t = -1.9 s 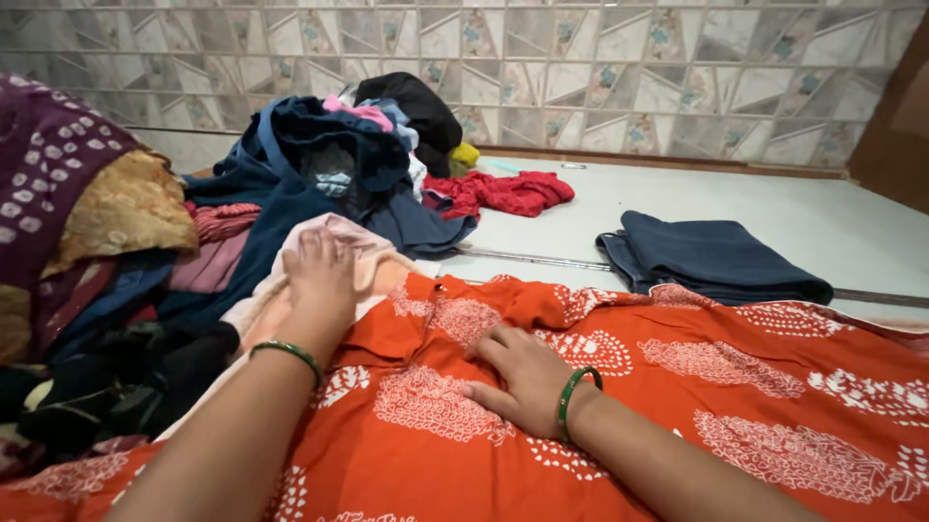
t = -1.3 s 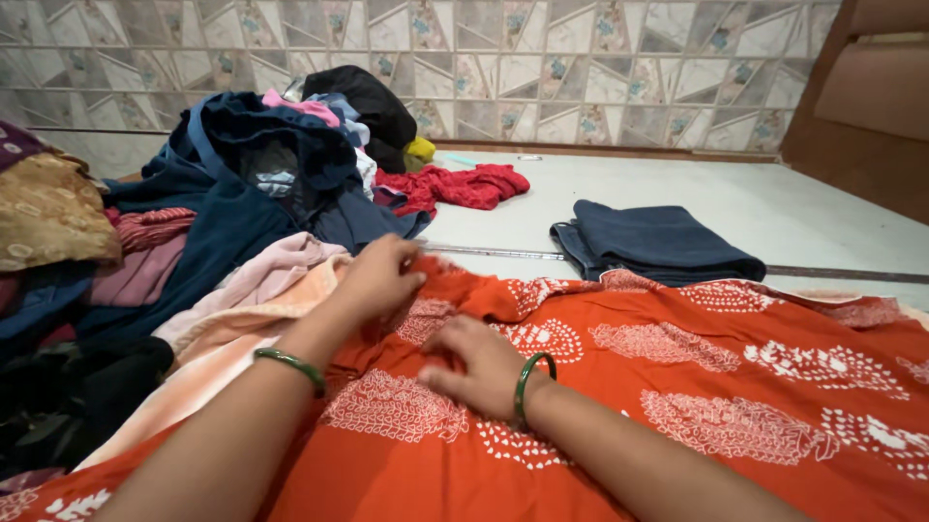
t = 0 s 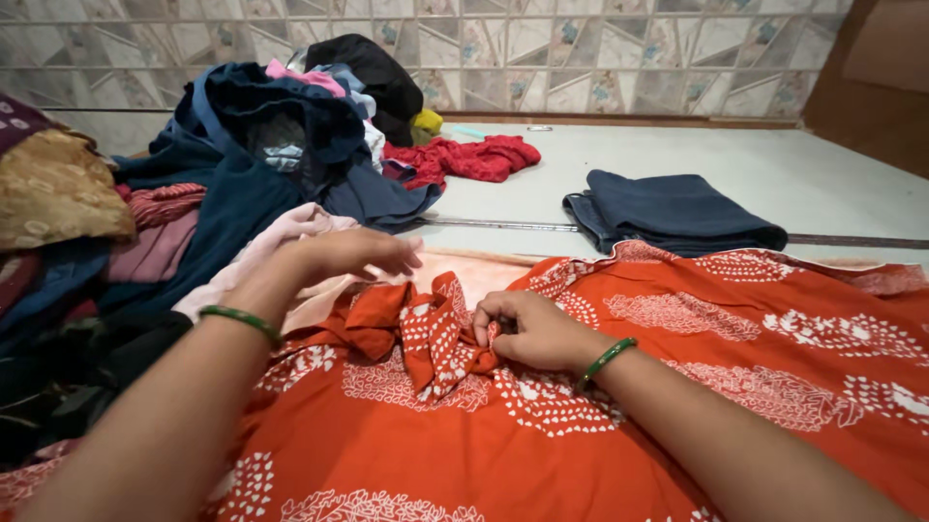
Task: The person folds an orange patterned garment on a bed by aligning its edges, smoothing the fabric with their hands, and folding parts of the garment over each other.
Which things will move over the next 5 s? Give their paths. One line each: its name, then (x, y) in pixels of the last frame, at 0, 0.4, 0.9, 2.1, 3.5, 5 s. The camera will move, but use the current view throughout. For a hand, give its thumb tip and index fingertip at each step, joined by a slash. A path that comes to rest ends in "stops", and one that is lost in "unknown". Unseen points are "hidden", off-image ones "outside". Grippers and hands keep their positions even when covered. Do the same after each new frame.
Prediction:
left hand: (409, 244)/(409, 261) (361, 255)/(357, 222) (353, 270)/(303, 218) (340, 277)/(304, 231) (371, 299)/(361, 272) outside
right hand: (493, 344)/(486, 346) (491, 320)/(472, 269) (480, 335)/(469, 300) (478, 338)/(471, 301) (513, 324)/(511, 288) outside

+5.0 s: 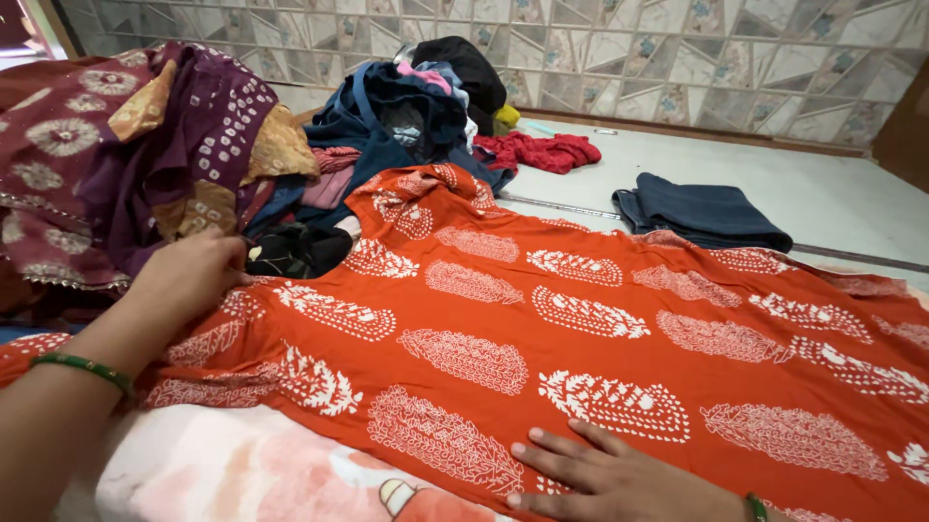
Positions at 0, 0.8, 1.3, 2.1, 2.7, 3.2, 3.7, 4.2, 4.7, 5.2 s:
left hand: (249, 283)/(232, 272) (404, 368)/(405, 308) (417, 321)/(399, 295) (422, 234)/(413, 209) (410, 235)/(402, 199) (412, 235)/(403, 199) (423, 228)/(415, 206) (536, 297)/(531, 260) (533, 300)/(535, 261) outside/(721, 478)
right hand: outside/(519, 500) (598, 476)/(586, 394) (596, 473)/(585, 393) (601, 426)/(586, 403) (515, 256)/(514, 228) (460, 298)/(449, 265) (541, 252)/(546, 234) (690, 307)/(694, 277) (630, 376)/(624, 330) outside

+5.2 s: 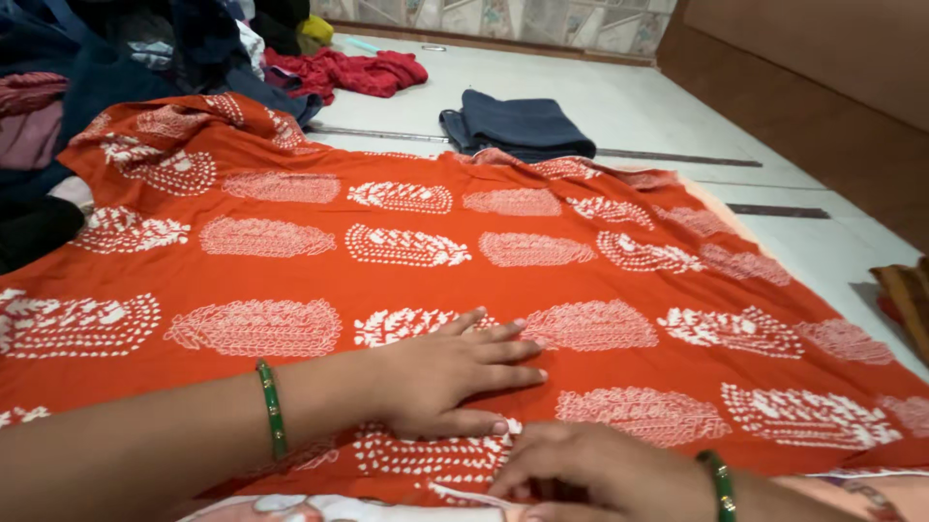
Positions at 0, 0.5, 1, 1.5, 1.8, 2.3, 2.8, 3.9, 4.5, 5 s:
orange garment with white patterns: (412, 290) (412, 290) (412, 290) (413, 259) (427, 243) (413, 264) (387, 267) (398, 274) stops
left hand: (499, 433)/(538, 370) (598, 429)/(645, 374) (547, 235)/(542, 207) (494, 204)/(474, 180) (493, 203)/(476, 180) (494, 202)/(476, 173) (495, 201)/(470, 169) (464, 141)/(458, 139) (485, 194)/(473, 169) (492, 200)/(478, 166)
right hand: (529, 521)/(504, 499) (760, 456)/(774, 463) (739, 230)/(736, 227) (642, 157)/(636, 150) (676, 173)/(677, 174) (705, 174)/(708, 180) (659, 185)/(656, 158) (497, 250)/(470, 226) (507, 226)/(494, 194) (663, 201)/(664, 182)

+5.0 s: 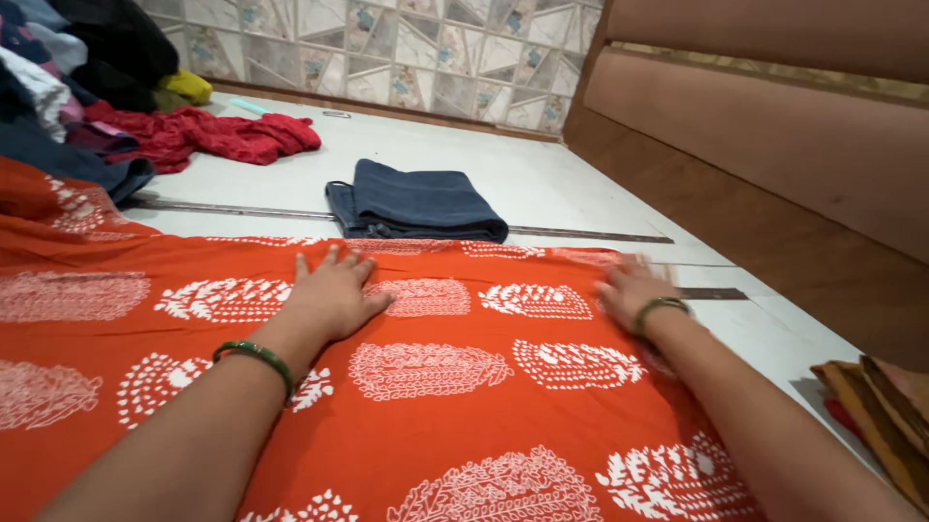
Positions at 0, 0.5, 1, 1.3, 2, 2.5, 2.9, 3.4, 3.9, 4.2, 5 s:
orange garment with white patterns: (239, 421) (239, 421) (239, 421) (239, 421) (239, 421) (239, 421) (260, 426) (255, 424) (254, 427) (258, 424) (262, 429)
left hand: (391, 297)/(373, 252) (442, 335)/(435, 282) (504, 396)/(494, 340) outside outside outside outside outside outside outside outside
right hand: (595, 288)/(592, 264) (642, 338)/(651, 309) (522, 480)/(520, 397) (768, 454)/(781, 401) outside/(843, 490) outside outside outside outside outside outside

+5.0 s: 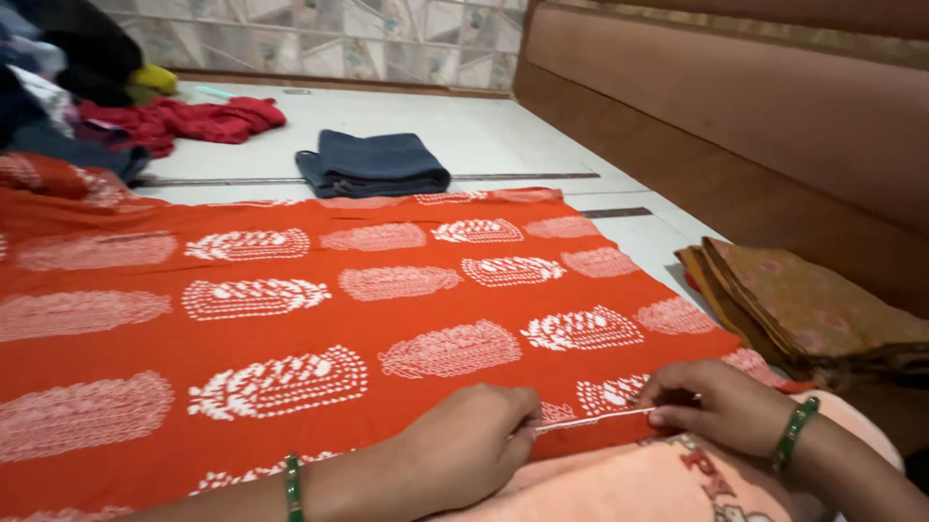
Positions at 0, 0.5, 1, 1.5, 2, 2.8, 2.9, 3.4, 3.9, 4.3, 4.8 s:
orange garment with white patterns: (267, 334) (273, 325) (295, 305) (295, 290) (290, 287) (273, 279) (274, 278) (266, 281) (271, 282) (267, 283) (261, 279)
left hand: (523, 432)/(522, 432) (237, 477)/(263, 434) (142, 325)/(134, 322) (148, 300)/(139, 301) (150, 288)/(152, 280) (244, 310)/(241, 290) (308, 312)/(309, 286) (444, 324)/(432, 280) stops
right hand: (644, 421)/(641, 411) (620, 325)/(624, 317) (579, 276)/(581, 277) (567, 254)/(571, 251) (541, 264)/(545, 246) (519, 286)/(522, 262) (527, 284)/(531, 258) (591, 314)/(598, 298) (616, 268)/(622, 248) (633, 259)/(639, 253) (563, 250)/(573, 230)

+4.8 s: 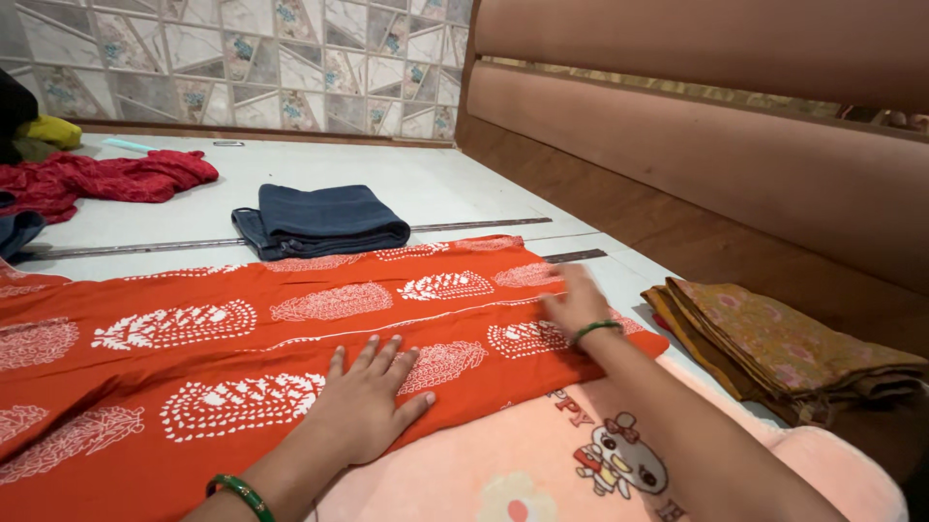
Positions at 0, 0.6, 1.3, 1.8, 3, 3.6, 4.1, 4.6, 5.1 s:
orange garment with white patterns: (203, 368) (203, 368) (203, 368) (203, 368) (203, 368) (203, 368) (203, 368) (203, 367) (250, 355)
left hand: (428, 398)/(409, 347) (429, 401)/(407, 347) (440, 408)/(406, 344) (436, 410)/(405, 345) (359, 412)/(335, 343) (203, 416)/(185, 353) (93, 500)/(48, 432) outside outside
right hand: (539, 298)/(547, 277) (565, 325)/(570, 299) (482, 393)/(466, 350) (606, 339)/(604, 314) (582, 326)/(579, 298) (585, 329)/(584, 302) (293, 398)/(288, 378) (141, 438)/(141, 395) (149, 438)/(143, 389)

